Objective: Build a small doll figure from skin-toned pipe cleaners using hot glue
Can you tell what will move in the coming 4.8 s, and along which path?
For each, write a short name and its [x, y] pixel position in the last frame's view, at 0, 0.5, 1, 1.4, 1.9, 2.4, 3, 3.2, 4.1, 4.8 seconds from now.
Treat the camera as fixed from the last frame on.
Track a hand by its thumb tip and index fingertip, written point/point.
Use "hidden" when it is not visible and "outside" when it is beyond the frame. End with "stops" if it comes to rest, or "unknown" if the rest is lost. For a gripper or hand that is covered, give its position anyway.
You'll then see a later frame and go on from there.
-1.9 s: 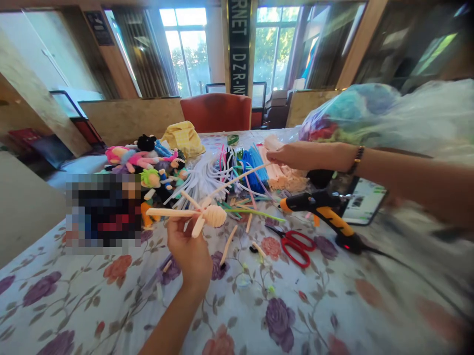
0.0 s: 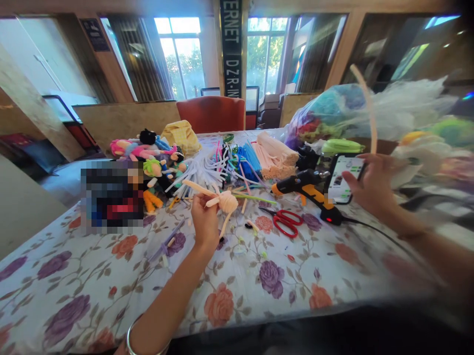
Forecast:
peach pipe-cleaner doll figure: [221, 199] [231, 204] [245, 209] [240, 208] [250, 212] [250, 208] [234, 208] [238, 210] [251, 218] [251, 218]
long peach pipe cleaner: [372, 116] [304, 147] [262, 210] [260, 215] [255, 208] [245, 187] [268, 194] [277, 193] [292, 196] [291, 195]
left hand: [220, 196]/[213, 197] [231, 198]/[225, 196] [247, 208]/[243, 203] [239, 204]/[237, 202] [248, 209]/[243, 205] [246, 202]/[244, 202] [233, 196]/[229, 192] [237, 199]/[234, 196] [251, 208]/[242, 202] [249, 209]/[237, 195]
right hand: [342, 173]/[357, 157] [298, 183]/[285, 170] [248, 206]/[244, 204] [242, 237]/[242, 211] [250, 231]/[251, 218] [248, 221]/[250, 211] [274, 197]/[263, 196] [284, 192]/[271, 185] [258, 201]/[247, 190] [252, 211]/[240, 194]

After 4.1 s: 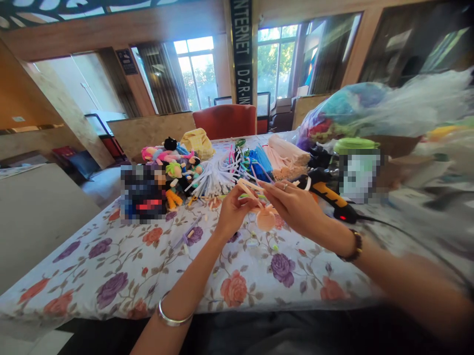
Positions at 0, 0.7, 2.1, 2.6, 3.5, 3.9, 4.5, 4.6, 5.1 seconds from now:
peach pipe-cleaner doll figure: [261, 210] [261, 210] [253, 213] [244, 217] [244, 217] [244, 218] stops
long peach pipe cleaner: [300, 189] [299, 188] [299, 188] [346, 199] [323, 197] [304, 197] [320, 207] [306, 204] [298, 202]
left hand: [261, 201]/[253, 196] [260, 201]/[249, 190] [241, 190]/[235, 182] [237, 188]/[231, 181] [241, 189]/[234, 185] [241, 189]/[234, 185] [242, 188]/[237, 185] stops
right hand: [268, 194]/[257, 185] [263, 204]/[251, 189] [274, 203]/[255, 198] [277, 210]/[259, 207] [267, 210]/[253, 205] [269, 213]/[248, 211] [268, 215]/[253, 216] [264, 216]/[253, 216] [256, 220]/[253, 221]

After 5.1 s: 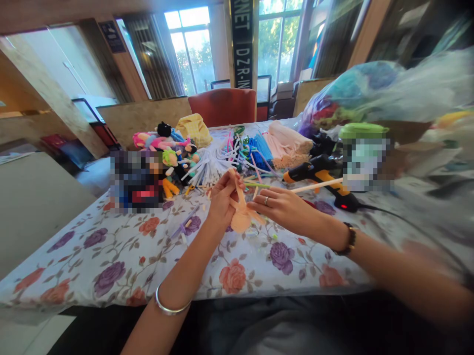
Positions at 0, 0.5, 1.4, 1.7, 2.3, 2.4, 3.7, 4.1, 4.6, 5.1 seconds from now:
peach pipe-cleaner doll figure: [241, 210] [242, 212] [242, 214] [244, 214] [259, 188] [259, 188] [254, 188] [247, 185] [244, 187] [249, 190]
long peach pipe cleaner: [300, 190] [299, 193] [301, 199] [303, 200] [319, 182] [319, 182] [309, 185] [280, 180] [277, 178] [281, 178]
left hand: [241, 176]/[236, 174] [244, 178]/[240, 175] [248, 181]/[244, 172] [249, 181]/[247, 174] [263, 186]/[262, 179] [267, 189]/[264, 187] [260, 185]/[259, 184] [252, 181]/[247, 182] [251, 179]/[245, 182] [251, 176]/[256, 186]
right hand: [256, 209]/[251, 210] [258, 210]/[251, 212] [257, 216]/[249, 216] [256, 216]/[249, 216] [272, 188]/[262, 189] [272, 188]/[263, 188] [264, 189]/[260, 189] [280, 182]/[269, 178] [281, 180]/[271, 180] [289, 177]/[278, 178]

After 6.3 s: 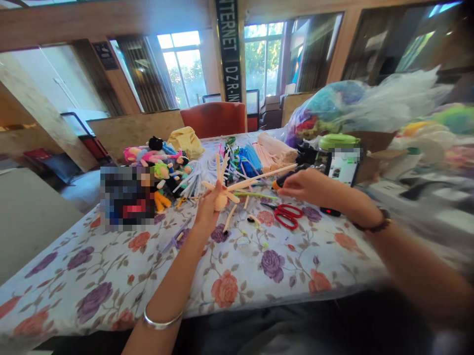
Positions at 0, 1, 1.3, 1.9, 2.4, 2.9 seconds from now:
peach pipe-cleaner doll figure: [221, 193] [210, 190] [213, 190] stops
long peach pipe cleaner: [259, 177] [236, 174] [238, 176] [247, 176] stops
red-handled scissors: [284, 213] [266, 198] [260, 196] [258, 192] stops
left hand: [221, 180]/[225, 190] [210, 178]/[214, 186] [214, 180]/[217, 186] stops
right hand: [279, 192]/[288, 199] [262, 189]/[274, 205] [254, 183]/[264, 202] [250, 178]/[262, 198] stops

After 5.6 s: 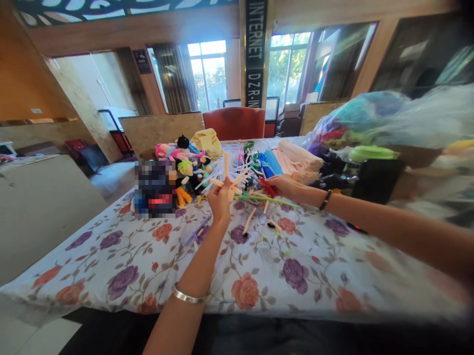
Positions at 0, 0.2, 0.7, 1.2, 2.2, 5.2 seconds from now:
peach pipe-cleaner doll figure: [228, 187] [228, 188] [225, 189] [225, 189] [224, 190] [245, 191]
long peach pipe cleaner: [240, 179] [240, 179] [240, 180] [240, 180] [239, 181] [263, 181]
red-handled scissors: hidden [265, 186] [271, 183] [269, 183] [270, 183] [314, 220]
left hand: [229, 175]/[232, 184] [227, 175]/[231, 185] [225, 174]/[230, 185] [225, 175]/[229, 185] [222, 175]/[227, 186] [249, 182]/[248, 188]

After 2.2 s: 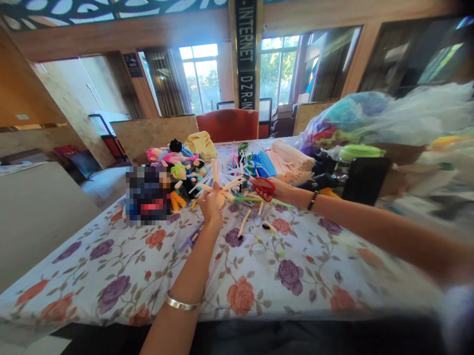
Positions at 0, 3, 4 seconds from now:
peach pipe-cleaner doll figure: [218, 193] [238, 194] [252, 202]
long peach pipe cleaner: [233, 184] [255, 183] [254, 180]
red-handled scissors: [260, 186] [305, 222] [305, 222]
left hand: [215, 179]/[221, 190] [241, 185]/[241, 191] [257, 198]/[252, 197]
right hand: [248, 180]/[260, 191] [374, 191]/[380, 196] unknown

